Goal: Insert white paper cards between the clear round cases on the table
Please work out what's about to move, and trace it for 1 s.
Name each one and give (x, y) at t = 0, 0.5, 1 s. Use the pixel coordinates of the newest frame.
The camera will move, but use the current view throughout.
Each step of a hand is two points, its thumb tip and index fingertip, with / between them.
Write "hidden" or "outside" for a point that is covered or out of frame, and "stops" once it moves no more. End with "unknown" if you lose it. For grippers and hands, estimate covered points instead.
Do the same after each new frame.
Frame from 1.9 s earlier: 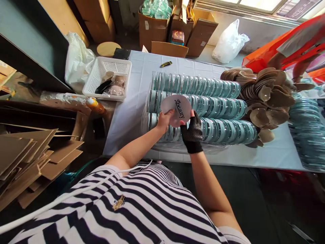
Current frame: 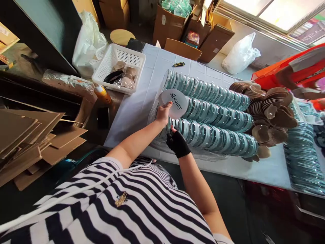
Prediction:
stack of round white paper cards: (173, 104) (182, 112) (177, 111)
left hand: (172, 101)/(170, 100) (184, 114)/(183, 114) (176, 110)/(174, 111)
right hand: (172, 129)/(170, 134) (187, 123)/(193, 112) (192, 124)/(190, 123)

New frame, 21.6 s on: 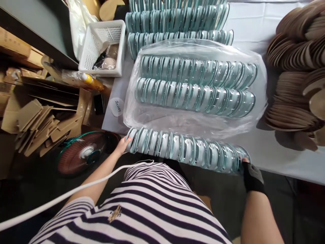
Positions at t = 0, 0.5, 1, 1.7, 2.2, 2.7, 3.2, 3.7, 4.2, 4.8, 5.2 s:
row of clear round cases: (186, 150) (181, 128) (187, 129) stops
left hand: (131, 137)/(132, 136) (134, 116)/(134, 111) (138, 113)/(141, 109) (143, 119)/(144, 110) (146, 121)/(149, 115) (155, 129)/(158, 118) (155, 128)/(158, 117) (161, 130)/(164, 117) (165, 130)/(170, 119) (174, 135)/(180, 122) (173, 135)/(179, 122)
right hand: (245, 159)/(244, 164) (228, 126)/(229, 125) (140, 114)/(142, 112) (147, 120)/(151, 119) (149, 131)/(151, 131) (164, 115)/(165, 115) (160, 121)/(160, 119) (172, 124)/(174, 123) (172, 128)/(170, 127) (184, 120)/(185, 118) (179, 136)/(180, 135)

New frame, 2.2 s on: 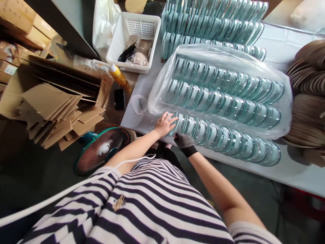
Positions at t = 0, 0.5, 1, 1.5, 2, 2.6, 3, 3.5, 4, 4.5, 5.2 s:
left hand: (175, 125)/(177, 118) (183, 133)/(188, 122) (183, 132)/(186, 122) (190, 136)/(195, 122) (194, 136)/(199, 125) (202, 141)/(209, 129) (201, 141)/(209, 129) (214, 145)/(221, 131) (211, 145)/(219, 132) (222, 148)/(231, 137) (230, 154)/(242, 142)
right hand: (175, 135)/(175, 134) (193, 120)/(192, 120) (189, 126)/(187, 124) (201, 130)/(200, 129) (199, 134)/(196, 133) (213, 127)/(211, 126) (206, 143)/(205, 142) (224, 131)/(221, 129) (211, 155)/(208, 152) (232, 137)/(230, 136) (245, 142)/(242, 140)

